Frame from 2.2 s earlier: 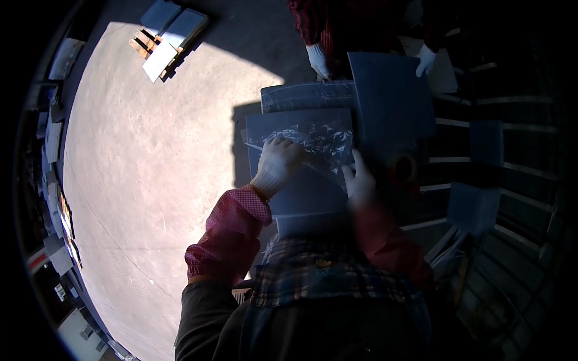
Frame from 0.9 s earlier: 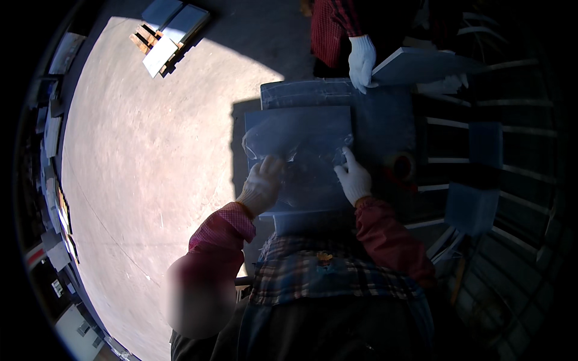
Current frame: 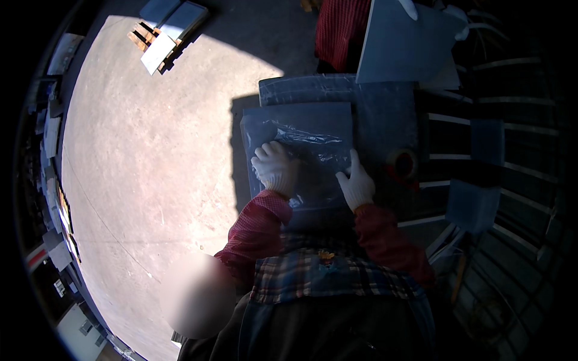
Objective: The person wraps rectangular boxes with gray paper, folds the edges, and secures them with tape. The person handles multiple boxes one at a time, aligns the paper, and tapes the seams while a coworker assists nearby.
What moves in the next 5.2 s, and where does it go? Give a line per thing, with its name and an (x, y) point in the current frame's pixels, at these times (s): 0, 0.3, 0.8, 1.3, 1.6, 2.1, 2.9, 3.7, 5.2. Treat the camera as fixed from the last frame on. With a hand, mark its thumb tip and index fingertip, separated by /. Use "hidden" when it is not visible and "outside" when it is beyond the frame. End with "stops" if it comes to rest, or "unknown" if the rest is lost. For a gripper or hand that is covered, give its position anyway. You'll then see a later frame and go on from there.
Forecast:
clear plastic film sheet: (298, 158) (296, 158) (294, 156) (301, 154) (305, 154) (292, 157) (296, 185) hidden hidden
gray square tile: (408, 41) (408, 41) (408, 41) (408, 41) (408, 41) (408, 41) (408, 41) (301, 136) (304, 169)
left hand: (296, 160)/(276, 147) (300, 158)/(290, 140) (309, 153)/(294, 133) (310, 153)/(287, 135) (288, 147)/(263, 133) (273, 170)/(249, 155) (261, 177)/(252, 174) (238, 183)/(257, 176) (261, 193)/(247, 194)
right hand: (339, 174)/(354, 151) (357, 178)/(375, 154) (288, 178)/(283, 160) (311, 141)/(316, 119) (318, 135)/(324, 114) (323, 125)/(326, 106) (357, 108)/(365, 101) (357, 102)/(363, 93) (354, 203)/(357, 187)

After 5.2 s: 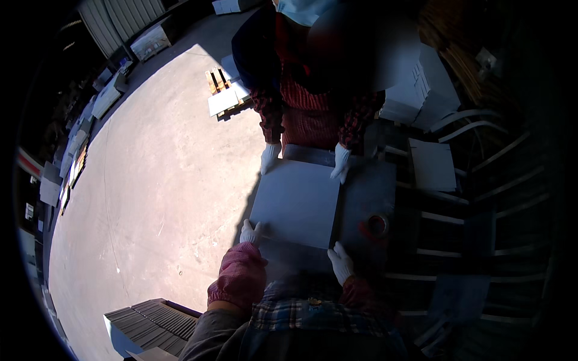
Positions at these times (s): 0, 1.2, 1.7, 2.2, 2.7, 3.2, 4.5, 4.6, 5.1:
left hand: (259, 222)/(248, 222) (223, 241)/(218, 241) outside outside outside outside outside outside outside
right hand: (328, 249)/(335, 242) (304, 225)/(308, 219) unknown

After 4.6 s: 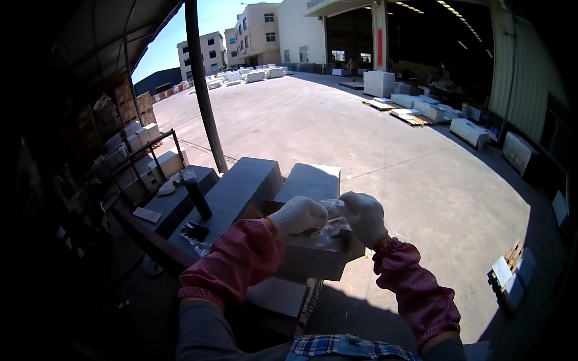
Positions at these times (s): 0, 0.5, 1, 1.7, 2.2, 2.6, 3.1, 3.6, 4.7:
clear plastic film sheet: (331, 221) (380, 216) (442, 267) outside outside outside outside outside outside
left hand: (323, 222)/(322, 221) (342, 207)/(341, 208) (421, 235)/(420, 233) (409, 347)/(407, 348) (448, 352)/(448, 349) (466, 350)/(465, 348) (477, 351)/(477, 349) (481, 356)/(491, 347) outside
right hand: (342, 204)/(342, 199) (422, 210)/(422, 210) (472, 282)/(475, 280) outside outside outside outside outside outside

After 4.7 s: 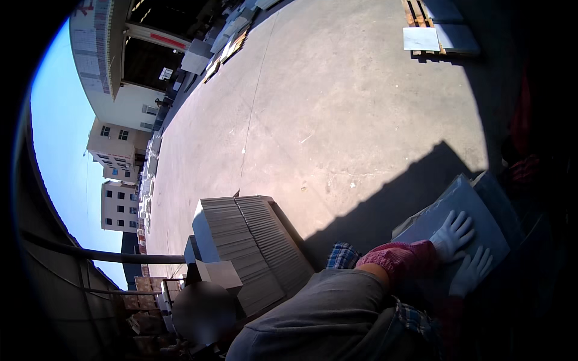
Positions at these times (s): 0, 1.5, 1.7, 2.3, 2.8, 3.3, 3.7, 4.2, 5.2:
clear plastic film sheet: (452, 235) (448, 239) (448, 238) (449, 236) (445, 238) (457, 244) stops

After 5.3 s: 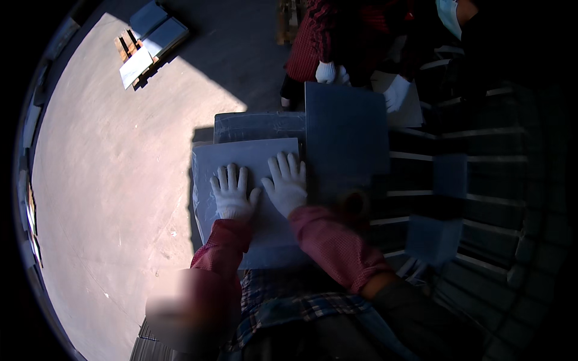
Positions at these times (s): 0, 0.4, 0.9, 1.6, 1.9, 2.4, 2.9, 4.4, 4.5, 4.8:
left hand: (257, 189)/(242, 168) (258, 188)/(244, 167) (265, 185)/(250, 162) (250, 185)/(234, 165) (226, 188)/(209, 171) (221, 168)/(201, 153) (218, 159)/(196, 146) (211, 158)/(192, 146) stops

